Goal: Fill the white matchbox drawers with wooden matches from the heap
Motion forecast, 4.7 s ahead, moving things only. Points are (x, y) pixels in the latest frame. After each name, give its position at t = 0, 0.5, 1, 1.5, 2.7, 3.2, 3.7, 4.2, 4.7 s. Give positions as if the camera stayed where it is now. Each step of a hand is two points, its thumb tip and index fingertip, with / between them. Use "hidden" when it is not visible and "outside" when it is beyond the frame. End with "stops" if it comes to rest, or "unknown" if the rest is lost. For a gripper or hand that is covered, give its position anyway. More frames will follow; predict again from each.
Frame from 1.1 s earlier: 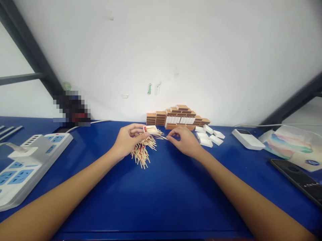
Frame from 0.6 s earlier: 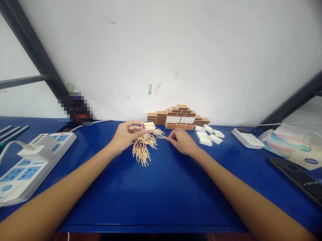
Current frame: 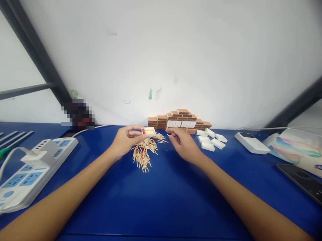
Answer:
white matchbox drawer with matches: (148, 131) (159, 139) (154, 135) (154, 137) (157, 139) (145, 129) (156, 141) (159, 145) (156, 138)
wooden match: (169, 135) (160, 136) hidden hidden hidden hidden hidden hidden hidden
left hand: (146, 135)/(144, 128) (159, 147)/(155, 138) (155, 141)/(150, 133) (152, 141)/(148, 133) (159, 145)/(154, 137) (145, 133)/(141, 127) (157, 148)/(154, 138) (159, 152)/(157, 141) (153, 143)/(151, 135)
right hand: (170, 136)/(166, 133) (164, 135)/(165, 136) (168, 135)/(167, 134) (167, 141)/(168, 143) (162, 139)/(163, 140) (162, 143)/(163, 145) (164, 140)/(164, 143) (162, 143)/(162, 146) (175, 132)/(175, 136)

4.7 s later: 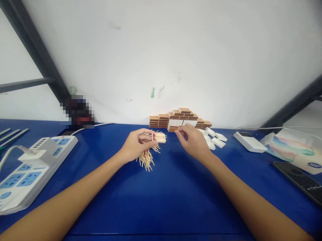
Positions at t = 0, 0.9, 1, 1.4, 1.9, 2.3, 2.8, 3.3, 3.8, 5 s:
white matchbox drawer with matches: (159, 137) (148, 128) (152, 132) (154, 137) (155, 136) (154, 137) (161, 143) (161, 142) (157, 135) (160, 135)
brown matchbox sleeve: (200, 120) (200, 120) (200, 120) (200, 120) (200, 120) (200, 120) (200, 120) (200, 120) (200, 120) (171, 131)
wooden match: hidden (159, 138) (159, 138) (163, 145) (164, 145) (164, 146) (162, 141) (162, 141) hidden hidden
left hand: (157, 143)/(154, 135) (150, 133)/(145, 127) (151, 136)/(147, 129) (154, 141)/(150, 133) (155, 141)/(151, 134) (155, 140)/(151, 134) (161, 148)/(158, 139) (161, 147)/(158, 139) (156, 139)/(151, 132) (159, 142)/(154, 132)
right hand: (177, 132)/(177, 136) (163, 141)/(162, 140) (163, 140)/(162, 140) (169, 142)/(169, 144) (168, 140)/(169, 143) (167, 145)/(168, 148) (165, 141)/(166, 143) (165, 144)/(166, 147) (187, 132)/(190, 134) (178, 126)/(182, 136)

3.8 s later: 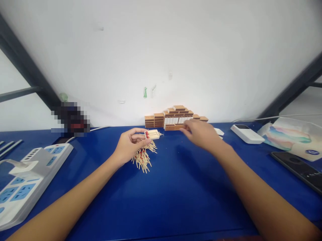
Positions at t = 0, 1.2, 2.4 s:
white matchbox drawer with matches: (152, 135) (154, 134) (150, 144)
brown matchbox sleeve: (196, 116) (165, 129) (152, 145)
left hand: (151, 138)/(147, 131) (154, 141)/(149, 131) (160, 159)/(155, 136)
right hand: (183, 128)/(186, 130) (171, 123)/(177, 133) (153, 137)/(147, 143)

